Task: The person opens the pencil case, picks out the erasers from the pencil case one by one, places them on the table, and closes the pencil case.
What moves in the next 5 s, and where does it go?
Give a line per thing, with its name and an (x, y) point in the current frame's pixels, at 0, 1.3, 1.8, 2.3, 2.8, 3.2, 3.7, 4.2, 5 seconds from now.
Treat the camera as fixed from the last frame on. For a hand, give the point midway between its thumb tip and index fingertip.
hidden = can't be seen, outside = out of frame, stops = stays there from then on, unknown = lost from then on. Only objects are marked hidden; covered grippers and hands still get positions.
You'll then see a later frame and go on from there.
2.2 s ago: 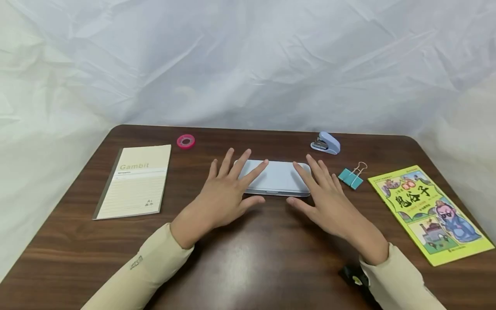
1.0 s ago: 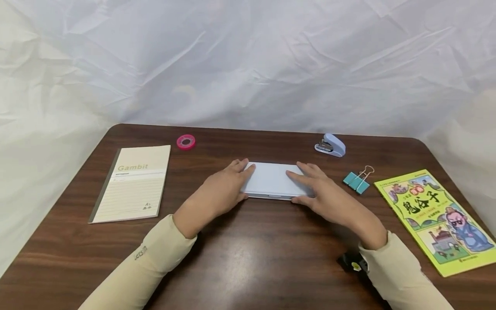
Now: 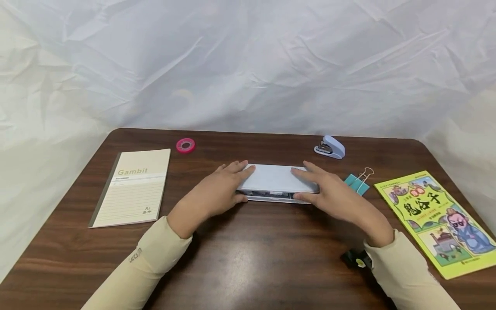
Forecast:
light blue pencil case: (277, 183) (275, 169) stops
pale green eraser: hidden (305, 191) (305, 191) (305, 191) (305, 191) (305, 191) (304, 189) (304, 188) (326, 184)
left hand: (253, 183) (239, 175) stops
right hand: (294, 183) (319, 144) (313, 152) (311, 159) (313, 161) (307, 186) (308, 192) (311, 188) (333, 187)

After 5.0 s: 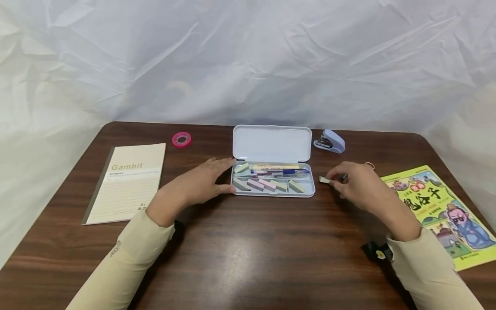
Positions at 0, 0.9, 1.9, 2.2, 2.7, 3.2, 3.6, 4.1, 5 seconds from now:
pale green eraser: (296, 187) (296, 187) (296, 187) (294, 186) (294, 185) (312, 176) (341, 181) (347, 187) (347, 193)
right hand: (333, 183) (331, 186) (297, 184) (297, 185) (296, 187) (316, 179) (347, 183) (353, 190) (351, 197)

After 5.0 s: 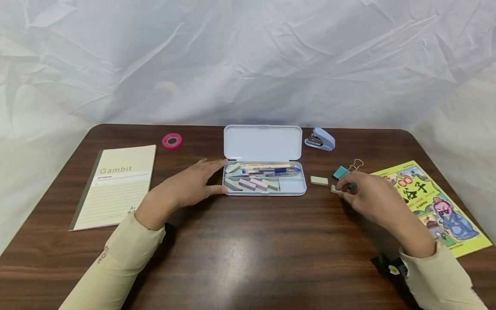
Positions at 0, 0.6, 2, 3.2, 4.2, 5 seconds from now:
pale green eraser: (270, 184) (270, 184) (269, 183) (294, 178) (320, 191) (319, 194)
right hand: (342, 194) (332, 192) (273, 185) (301, 181) (325, 194) (323, 200)

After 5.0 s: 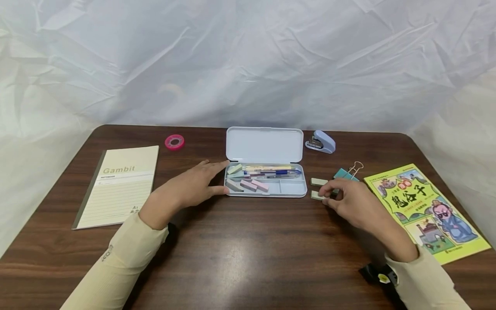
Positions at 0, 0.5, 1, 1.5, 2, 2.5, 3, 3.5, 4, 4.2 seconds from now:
pink eraser: (260, 185) (260, 185) (260, 185) (260, 185) (260, 183) (267, 180) (301, 186) (331, 196) (343, 200) (342, 202)
right hand: (324, 201) (310, 193) (281, 185) (266, 185) (267, 187) (275, 184) (309, 188) (341, 197) (353, 203) (352, 205)

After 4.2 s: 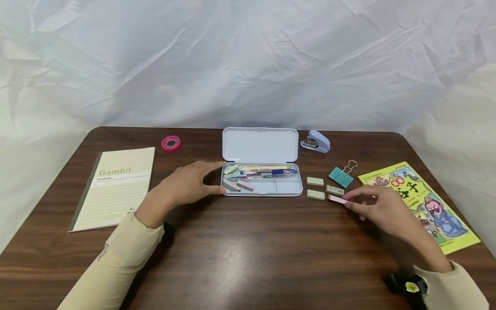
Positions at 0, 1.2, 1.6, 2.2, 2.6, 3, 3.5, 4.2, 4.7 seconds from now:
pale purple eraser: (245, 185) (245, 185) (245, 185) (245, 185) (245, 185) (247, 183) (258, 183) (311, 199) (314, 204)
right hand: (347, 203) (335, 199) (288, 189) (251, 185) (247, 187) (250, 187) (264, 185) (317, 202) (320, 208)

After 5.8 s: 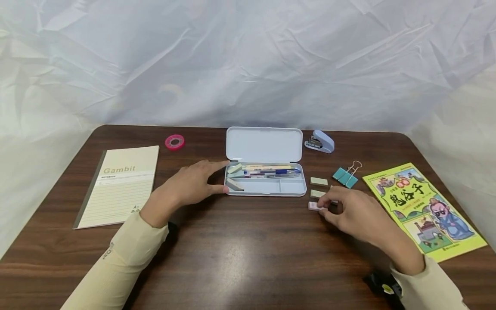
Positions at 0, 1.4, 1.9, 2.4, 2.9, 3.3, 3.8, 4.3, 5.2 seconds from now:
gray-green eraser: (235, 185) (235, 185) (234, 184) (238, 183) (250, 186) (277, 194) (326, 207) (341, 211) (339, 216)
right hand: (321, 212) (236, 185) (233, 184) (238, 185) (251, 189) (279, 196) (327, 210) (346, 214) (341, 219)

